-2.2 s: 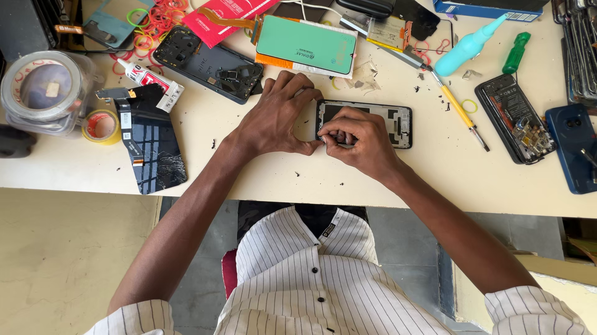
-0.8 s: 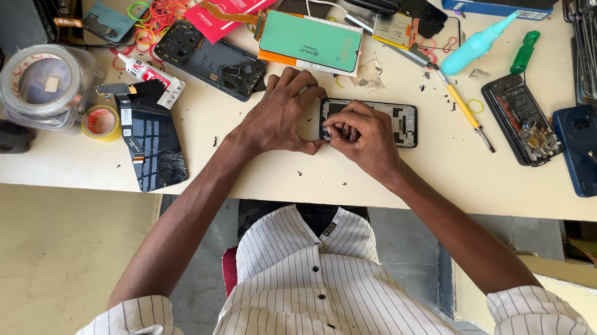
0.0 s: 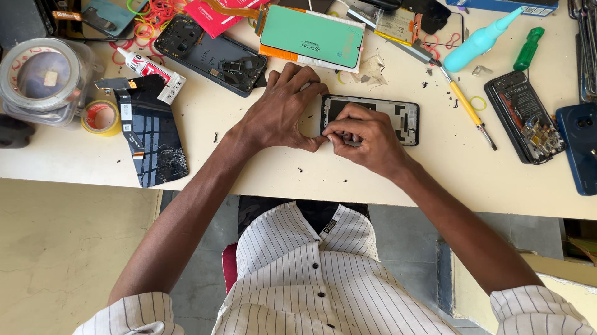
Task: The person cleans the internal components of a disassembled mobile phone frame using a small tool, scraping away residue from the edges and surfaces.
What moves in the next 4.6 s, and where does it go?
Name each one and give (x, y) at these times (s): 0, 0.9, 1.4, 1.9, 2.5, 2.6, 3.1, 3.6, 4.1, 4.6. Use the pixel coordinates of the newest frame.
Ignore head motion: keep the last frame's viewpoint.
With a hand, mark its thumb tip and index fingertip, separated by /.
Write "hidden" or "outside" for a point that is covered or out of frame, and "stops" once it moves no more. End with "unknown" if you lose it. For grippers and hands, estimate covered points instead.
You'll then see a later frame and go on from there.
small metal scraping blade: (326, 137) (329, 127) (330, 124) (331, 123) (329, 135) (330, 135) (327, 133) (336, 120) (346, 105) (342, 107)
left hand: (313, 146)/(322, 91) (316, 145)/(325, 90) (317, 145)/(325, 90) (319, 145)/(325, 90) (318, 146)/(324, 89) (319, 146)/(324, 89) (318, 144)/(325, 89) (314, 140)/(333, 90) (318, 134)/(320, 129) (305, 108)/(319, 110)
right hand: (332, 138)/(327, 132) (333, 127)/(332, 120) (332, 125)/(332, 118) (333, 124)/(333, 117) (333, 136)/(328, 130) (336, 136)/(330, 130) (333, 134)/(327, 126) (341, 120)/(337, 113) (351, 107)/(349, 103) (348, 110)/(347, 105)

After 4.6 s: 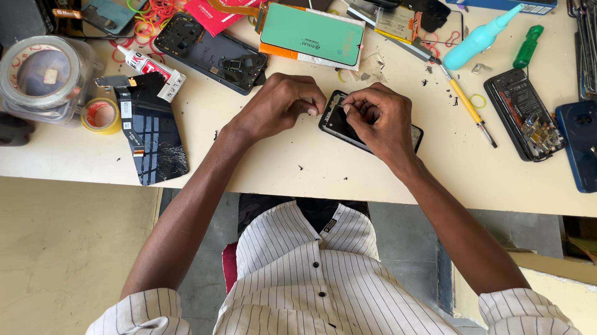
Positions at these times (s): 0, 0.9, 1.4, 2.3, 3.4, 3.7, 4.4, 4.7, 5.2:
disassembled phone frame: (370, 124) (366, 140) (368, 140) (365, 140) (365, 140) (364, 140) stops
left hand: (304, 107)/(319, 109) (327, 117)/(334, 70) (343, 142)/(322, 101) (346, 145)/(324, 106) (348, 150)/(328, 107) (347, 150)/(328, 108) (343, 150)/(331, 107) stops
right hand: (348, 109)/(347, 104) (339, 109)/(337, 101) (345, 105)/(345, 98) (343, 103)/(340, 93) (347, 100)/(346, 90) (349, 104)/(347, 97) (348, 100)/(346, 92) (351, 101)/(349, 95) (350, 104)/(347, 97)

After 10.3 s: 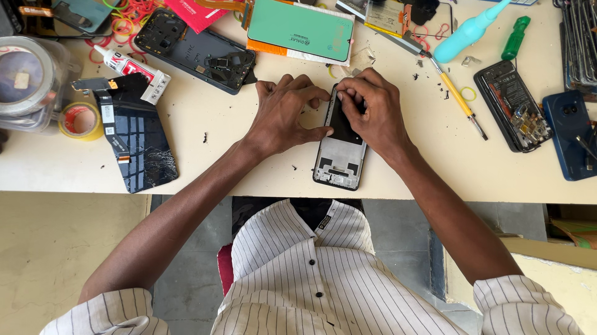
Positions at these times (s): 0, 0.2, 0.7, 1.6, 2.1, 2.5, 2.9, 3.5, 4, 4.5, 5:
small metal scraping blade: (338, 93) (336, 102) (340, 91) (339, 98) (339, 98) (335, 107) (338, 99) (337, 99) (339, 96) (335, 106) (339, 97)
right hand: (341, 95)/(339, 88) (341, 105)/(338, 100) (344, 93)/(343, 86) (344, 100)/(341, 94) (344, 101)/(341, 94) (339, 110)/(336, 103) (342, 102)/(340, 94) (342, 102)/(340, 96) (343, 99)/(342, 92) (340, 110)/(338, 103) (344, 99)/(343, 93)

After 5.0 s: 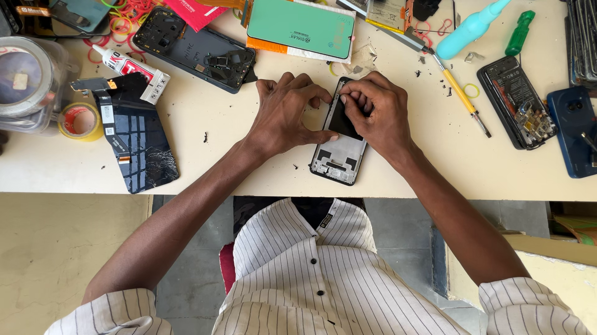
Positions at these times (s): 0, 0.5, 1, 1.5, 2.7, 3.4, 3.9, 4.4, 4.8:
disassembled phone frame: (347, 131) (346, 130) (344, 127) (345, 127) (345, 126) (346, 126) (345, 125) (345, 122) (347, 118)
right hand: (345, 97)/(344, 92) (343, 104)/(340, 98) (341, 107)/(338, 99) (344, 97)/(342, 91) (342, 100)/(340, 94) (343, 102)/(341, 96) (340, 109)/(336, 102) (341, 102)/(339, 96) (339, 106)/(336, 101)

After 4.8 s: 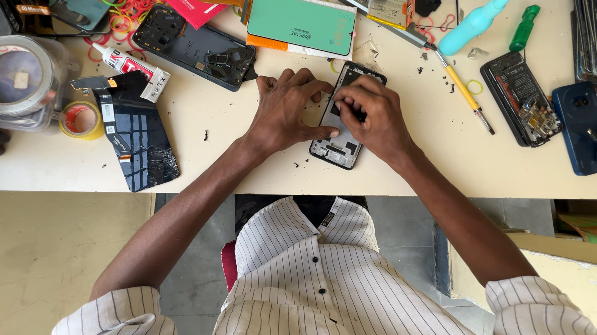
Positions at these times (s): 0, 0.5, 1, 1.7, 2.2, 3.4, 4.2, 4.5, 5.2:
small metal scraping blade: (335, 101) (336, 99) (335, 102) (337, 102) (339, 97) (333, 102) (329, 111) (335, 101) (329, 114)
left hand: (335, 144)/(329, 93) (334, 145)/(327, 96) (334, 144)/(328, 95) (330, 110)/(321, 102) (309, 85)/(306, 73) (332, 140)/(324, 92) stops
right hand: (340, 104)/(337, 98) (343, 100)/(341, 94) (343, 106)/(340, 99) (343, 104)/(341, 100) (343, 96)/(343, 91) (340, 106)/(337, 99) (335, 113)/(333, 108) (341, 102)/(339, 97) (334, 118)/(333, 112)

